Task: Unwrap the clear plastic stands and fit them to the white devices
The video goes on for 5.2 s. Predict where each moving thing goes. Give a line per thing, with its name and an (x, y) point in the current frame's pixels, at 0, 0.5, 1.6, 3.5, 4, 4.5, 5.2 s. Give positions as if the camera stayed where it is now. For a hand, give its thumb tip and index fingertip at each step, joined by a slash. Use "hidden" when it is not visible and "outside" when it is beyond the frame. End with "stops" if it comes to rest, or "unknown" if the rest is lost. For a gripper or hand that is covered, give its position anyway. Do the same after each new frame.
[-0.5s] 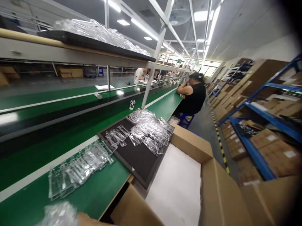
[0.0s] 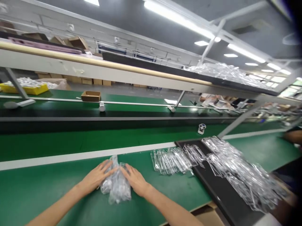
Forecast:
bundle of clear plastic stands: (116, 183) (115, 179) (114, 172) stops
thin clear plastic wrapping sheet: (116, 180) (117, 179) (120, 174) (108, 169) (121, 167) (127, 158) (118, 182)
left hand: (96, 176)/(118, 166) (99, 168)/(97, 162) (98, 169)/(95, 175) unknown
right hand: (133, 178)/(122, 167) (122, 160)/(126, 154) (138, 148)/(134, 149) (126, 164)/(124, 167) (135, 158)/(135, 162) (136, 153)/(141, 151) (120, 159)/(127, 168)

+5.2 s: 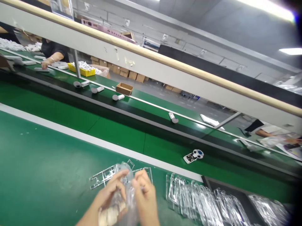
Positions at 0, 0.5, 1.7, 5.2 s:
bundle of clear plastic stands: (120, 181) (120, 181) (125, 198) (129, 170)
thin clear plastic wrapping sheet: (126, 204) (117, 210) (118, 169) hidden
left hand: (126, 211)/(124, 199) (127, 216)/(122, 219) (117, 165)/(117, 168) unknown
right hand: (136, 175)/(141, 190) (130, 182)/(122, 192) (135, 193)/(134, 183) (102, 158)/(108, 147)

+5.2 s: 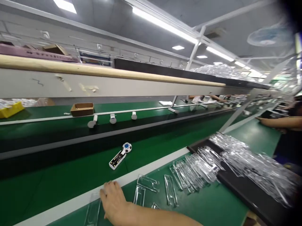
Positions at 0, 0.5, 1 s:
white device with round head: (120, 156) (117, 159) (113, 162)

